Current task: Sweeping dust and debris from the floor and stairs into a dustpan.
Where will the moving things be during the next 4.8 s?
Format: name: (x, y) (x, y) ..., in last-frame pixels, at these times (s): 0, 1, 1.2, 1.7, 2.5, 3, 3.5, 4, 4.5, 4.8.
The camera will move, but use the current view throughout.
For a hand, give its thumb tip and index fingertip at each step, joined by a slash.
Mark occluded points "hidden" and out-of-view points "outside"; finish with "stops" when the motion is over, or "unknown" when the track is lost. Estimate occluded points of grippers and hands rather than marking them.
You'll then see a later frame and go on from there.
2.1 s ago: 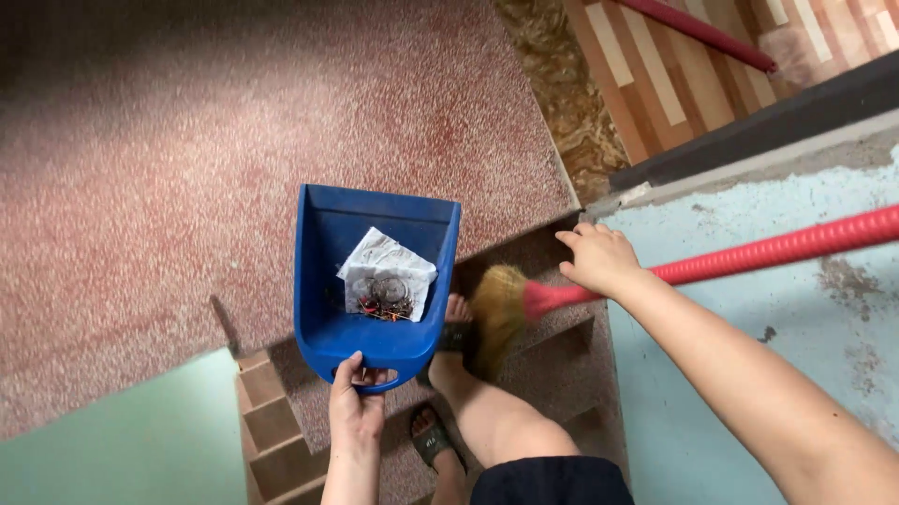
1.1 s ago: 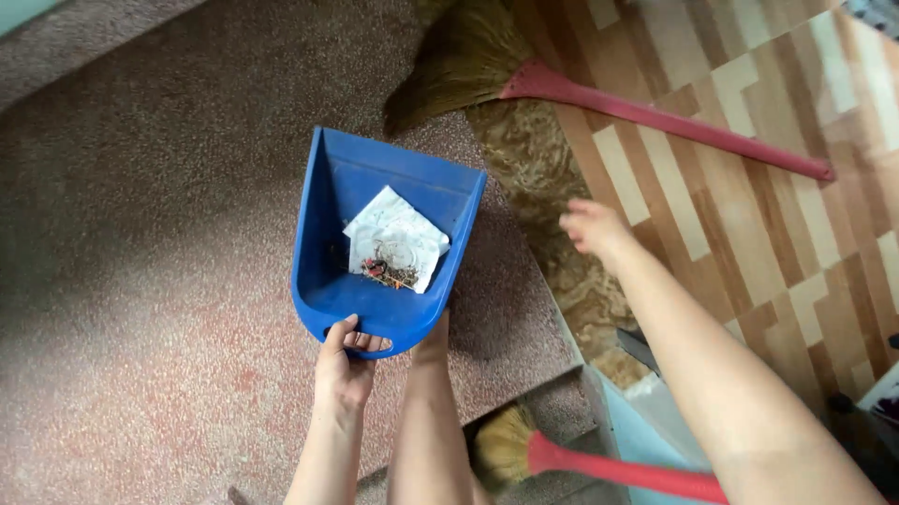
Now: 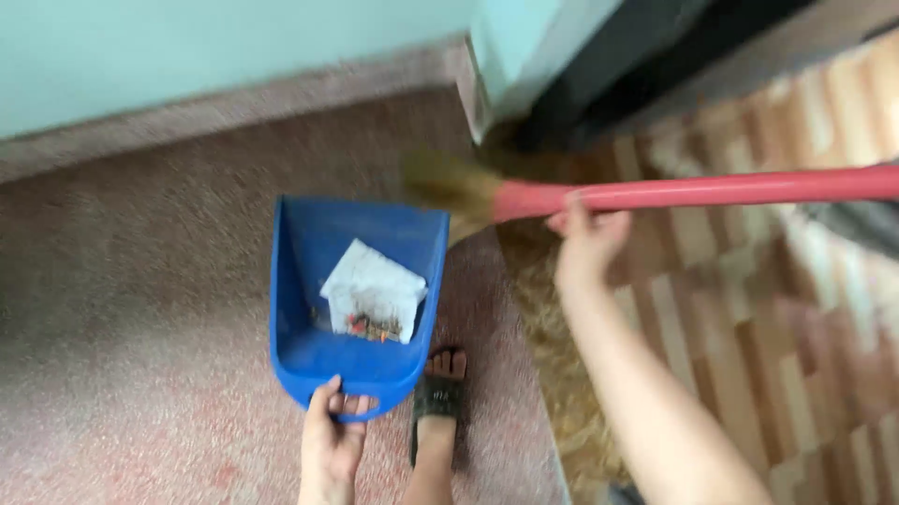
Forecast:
blue plastic dustpan: (357, 302) (383, 389) (416, 441) outside outside outside outside outside outside outside
straw broom with red handle: (604, 196) (466, 269) stops
left hand: (334, 385)/(329, 389) (351, 487)/(352, 476) outside outside outside outside outside outside outside outside
right hand: (554, 198)/(576, 201) (543, 484)/(550, 464) outside outside outside outside outside outside outside outside

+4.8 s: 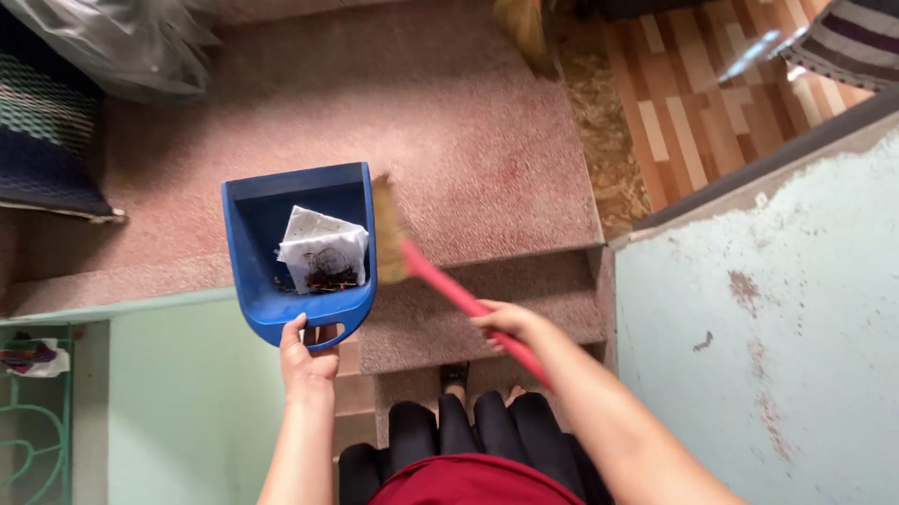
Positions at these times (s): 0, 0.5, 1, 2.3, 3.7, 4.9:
blue plastic dustpan: (302, 252) (422, 278) (363, 335) (344, 436) (403, 416) (368, 422)
straw broom with red handle: (473, 307) (731, 388) (578, 426) (458, 482) (519, 463) (447, 435)
left hand: (307, 314)/(308, 307) (420, 331)/(420, 326) (368, 398)/(368, 390) (357, 492)/(357, 481) (413, 470)/(409, 460) (383, 474)/(382, 464)
right hand: (485, 320)/(481, 303) (721, 411)/(716, 431) (572, 446)/(577, 450) (482, 440)/(479, 414) (541, 460)/(533, 428) (478, 414)/(477, 393)

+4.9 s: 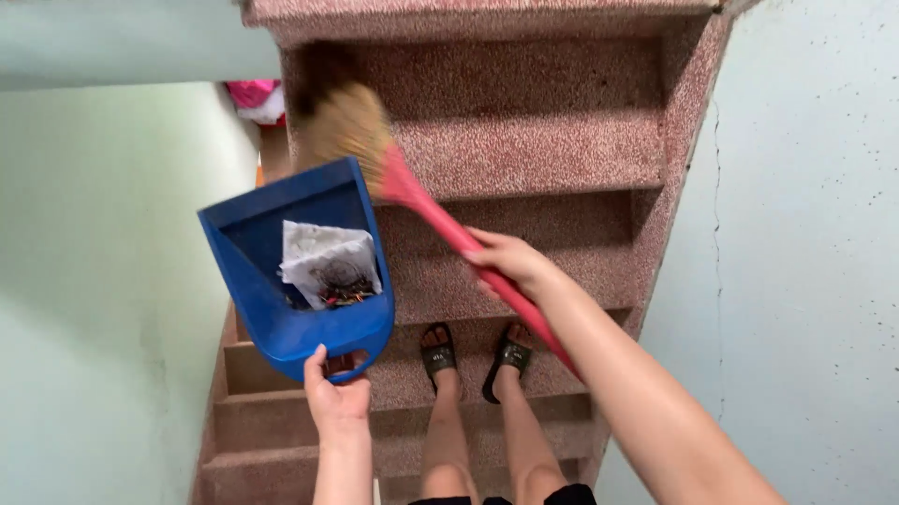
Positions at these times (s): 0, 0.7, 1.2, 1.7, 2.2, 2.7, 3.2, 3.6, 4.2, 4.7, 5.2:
blue plastic dustpan: (303, 269) (351, 268) (521, 286) (538, 272) (539, 272) (545, 270) (540, 269) (523, 258) (517, 259) stops
straw broom with red handle: (466, 247) (563, 293) (755, 208) (697, 239) (698, 215) (704, 266) (682, 279) (684, 202) (694, 326) (667, 312) (708, 209)
left hand: (326, 347)/(326, 334) (366, 342)/(364, 331) (504, 333)/(498, 332) (522, 317)/(514, 317) (526, 314)/(518, 313) (534, 313)/(528, 313) (530, 306)/(527, 307) (525, 298)/(520, 297) (518, 289)/(514, 289) (521, 293)/(515, 292) (512, 296)/(508, 297)
right hand: (494, 263)/(490, 236) (582, 319)/(581, 281) (778, 247)/(783, 198) (706, 271)/(700, 212) (694, 246)/(694, 194) (716, 319)/(719, 266) (702, 330)/(696, 271) (677, 223)/(678, 164) (717, 354)/(709, 287) (684, 366)/(669, 303) (686, 231)/(695, 177)

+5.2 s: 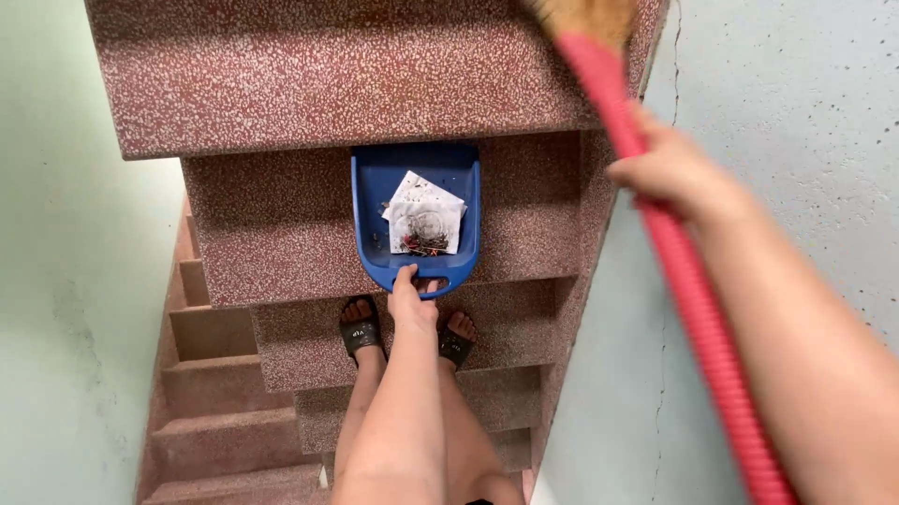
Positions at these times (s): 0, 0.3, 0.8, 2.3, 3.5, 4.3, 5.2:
blue plastic dustpan: (416, 216) (411, 221) (419, 217) (340, 224) (285, 223) (351, 240) (364, 306)
straw broom with red handle: (635, 154) (563, 323) (578, 303) (500, 297) (306, 176) (550, 274) (572, 401)
left hand: (412, 269)/(409, 269) (413, 268)/(410, 266) (414, 271)/(411, 271) (338, 271)/(336, 274) (278, 278)/(277, 278) (345, 297)/(339, 296) (353, 379)/(354, 372)
right hand: (605, 185)/(622, 108) (578, 386)/(567, 292) (579, 385)/(581, 296) (521, 351)/(502, 241) (349, 229)/(291, 166) (548, 338)/(533, 250) (572, 458)/(563, 408)

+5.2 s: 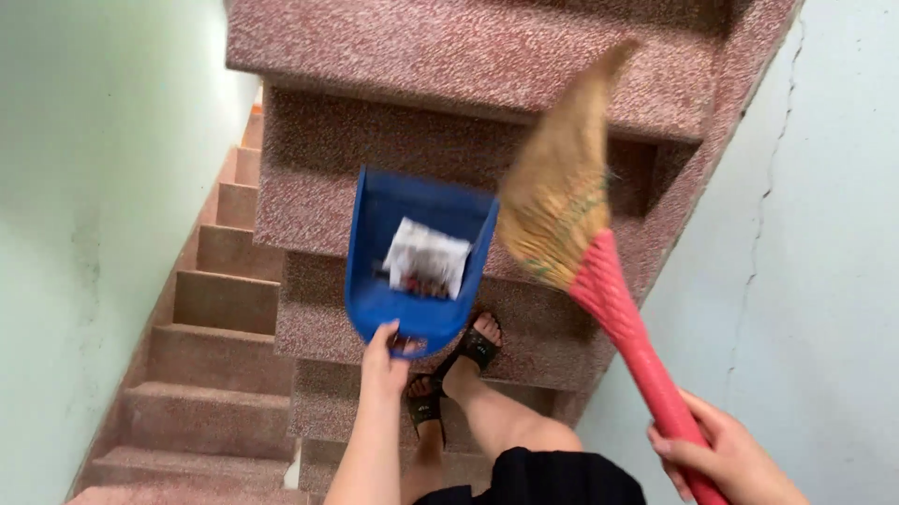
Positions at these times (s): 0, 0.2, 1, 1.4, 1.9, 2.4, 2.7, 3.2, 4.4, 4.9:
blue plastic dustpan: (419, 260) (364, 338) (385, 363) (376, 376) (431, 364) (461, 364) (467, 372) (471, 367) (468, 317) (461, 320)
straw broom with red handle: (650, 376) (523, 359) (489, 388) (390, 335) (603, 424) (636, 319) (654, 388) (651, 379) (617, 349) (630, 414)
left hand: (391, 330)/(392, 325) (349, 397)/(347, 393) (362, 421)/(360, 415) (355, 427)/(352, 421) (398, 415)/(395, 410) (428, 419)/(422, 415) (438, 419)/(432, 413) (439, 419)/(431, 412) (455, 359)/(451, 357) (448, 364)/(442, 362)
right hand: (646, 433)/(635, 385) (506, 379)/(488, 338) (459, 418)/(457, 346) (391, 339)/(384, 292) (607, 446)/(609, 381) (620, 348)/(626, 294) (658, 392)/(665, 330) (646, 408)/(656, 349) (602, 387)/(609, 325) (630, 419)/(638, 350)

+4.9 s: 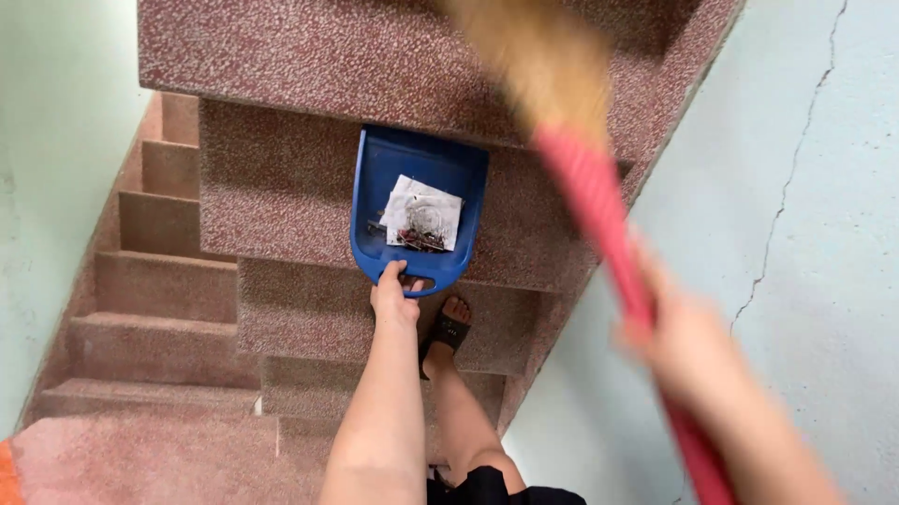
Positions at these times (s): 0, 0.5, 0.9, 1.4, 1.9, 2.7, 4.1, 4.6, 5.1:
blue plastic dustpan: (417, 210) (395, 226) (404, 211) (390, 215) (387, 216) (312, 196) (361, 256) (184, 229) (120, 210)
straw broom with red handle: (627, 281) (543, 331) (665, 227) (674, 198) (562, 278) (413, 117) (601, 293) (346, 375) (363, 344)
left hand: (402, 262)/(396, 262) (382, 269)/(376, 268) (381, 273)/(376, 270) (369, 270)/(364, 266) (363, 271)/(361, 268) (301, 249)/(299, 249) (332, 318)/(334, 308) (179, 327)/(184, 312) (134, 309)/(139, 299)
right hand: (625, 287)/(641, 193) (564, 398)/(553, 308) (622, 277)/(649, 209) (657, 227)/(680, 155) (574, 309)/(569, 208) (403, 117)/(371, 16) (620, 404)/(633, 310) (325, 424)/(335, 350) (360, 350)/(370, 301)

